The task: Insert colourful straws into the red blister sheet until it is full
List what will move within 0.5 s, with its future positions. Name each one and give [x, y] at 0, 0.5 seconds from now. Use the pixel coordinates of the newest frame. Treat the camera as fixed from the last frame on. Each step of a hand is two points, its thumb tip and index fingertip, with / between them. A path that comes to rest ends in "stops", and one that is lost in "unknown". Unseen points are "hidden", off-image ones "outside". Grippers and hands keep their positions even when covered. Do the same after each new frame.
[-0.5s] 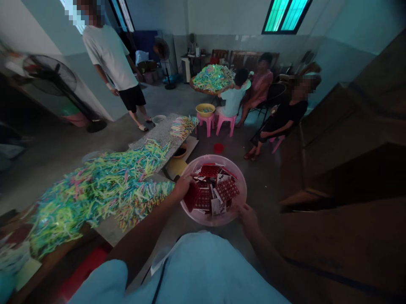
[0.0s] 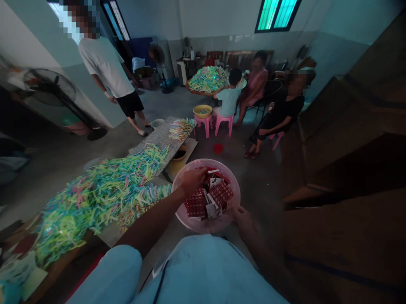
red blister sheet: [198, 188] [208, 180]

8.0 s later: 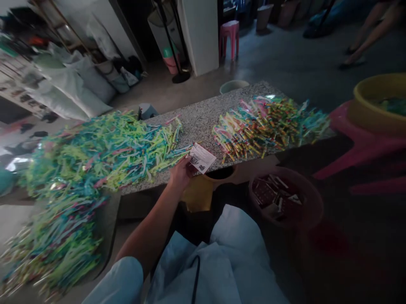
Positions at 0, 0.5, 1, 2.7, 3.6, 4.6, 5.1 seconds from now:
red blister sheet with white back: [202, 158] [198, 167] [197, 167] [195, 163] stops
red blister sheet with white edge: hidden hidden hidden hidden [276, 183] [245, 175] [218, 186]
left hand: [192, 157]/[192, 155] [186, 168]/[184, 167] [186, 169]/[183, 165] [190, 158]/[190, 154] [192, 159]/[190, 155] [189, 161]/[188, 157] [223, 174]/[224, 169]

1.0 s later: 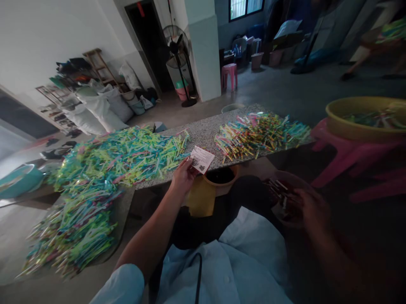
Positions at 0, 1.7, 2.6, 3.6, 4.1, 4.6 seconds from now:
red blister sheet with white edge: hidden hidden [270, 179] [241, 169] [219, 175] [217, 178]
left hand: [193, 160]/[191, 158] [196, 160]/[196, 157] [198, 160]/[196, 158] [195, 162]/[194, 160] [222, 164]/[223, 163] [221, 164]/[221, 168]

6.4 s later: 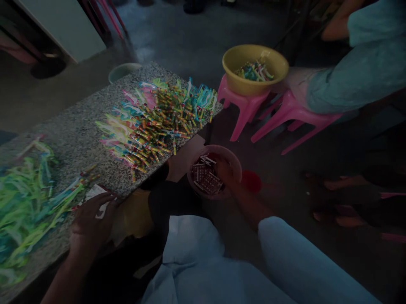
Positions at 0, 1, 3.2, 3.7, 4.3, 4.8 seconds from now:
red blister sheet with white back: [98, 199] [98, 199] [103, 205] [105, 191] [112, 199] [111, 201]
left hand: [114, 202]/[114, 200] [104, 249]/[120, 225] unknown

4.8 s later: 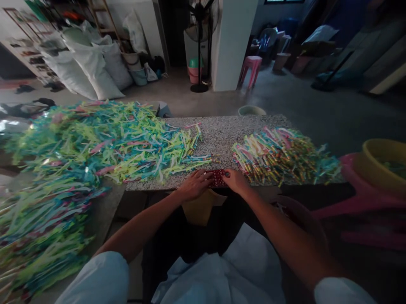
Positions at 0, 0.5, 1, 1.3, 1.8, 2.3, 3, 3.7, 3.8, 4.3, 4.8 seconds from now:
yellow-green tasselled straw: hidden hidden hidden hidden hidden hidden hidden [258, 140] [260, 135] [215, 163] [206, 162]
left hand: [207, 186]/[213, 180] [203, 189]/[209, 181] [198, 193]/[208, 184] [199, 199]/[207, 183] [198, 199]/[207, 185] [199, 197]/[208, 186] [206, 179]/[203, 172] [212, 194]/[208, 169] [213, 196]/[209, 170] [209, 191]/[207, 167] [209, 191]/[207, 166]
right hand: [222, 176]/[223, 173] [223, 176]/[224, 173] [223, 176]/[223, 173] [223, 176]/[223, 173] [222, 176]/[223, 173] [222, 176]/[222, 174] [232, 167]/[230, 171] [265, 155]/[268, 156] [255, 155]/[257, 156] [211, 172]/[210, 171] [208, 172]/[208, 172]

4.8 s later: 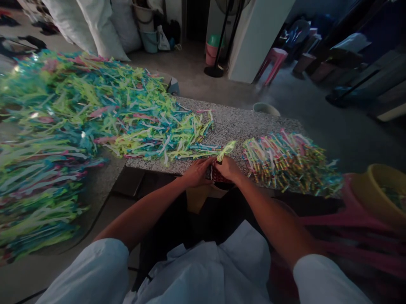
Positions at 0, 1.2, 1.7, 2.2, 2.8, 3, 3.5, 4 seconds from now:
right hand: [214, 163]/[214, 164] [213, 164]/[213, 162] [266, 162]/[265, 164] [267, 163]/[269, 165] [216, 165]/[213, 160] [211, 163]/[211, 162] [218, 165]/[215, 163] [240, 169]/[237, 169]

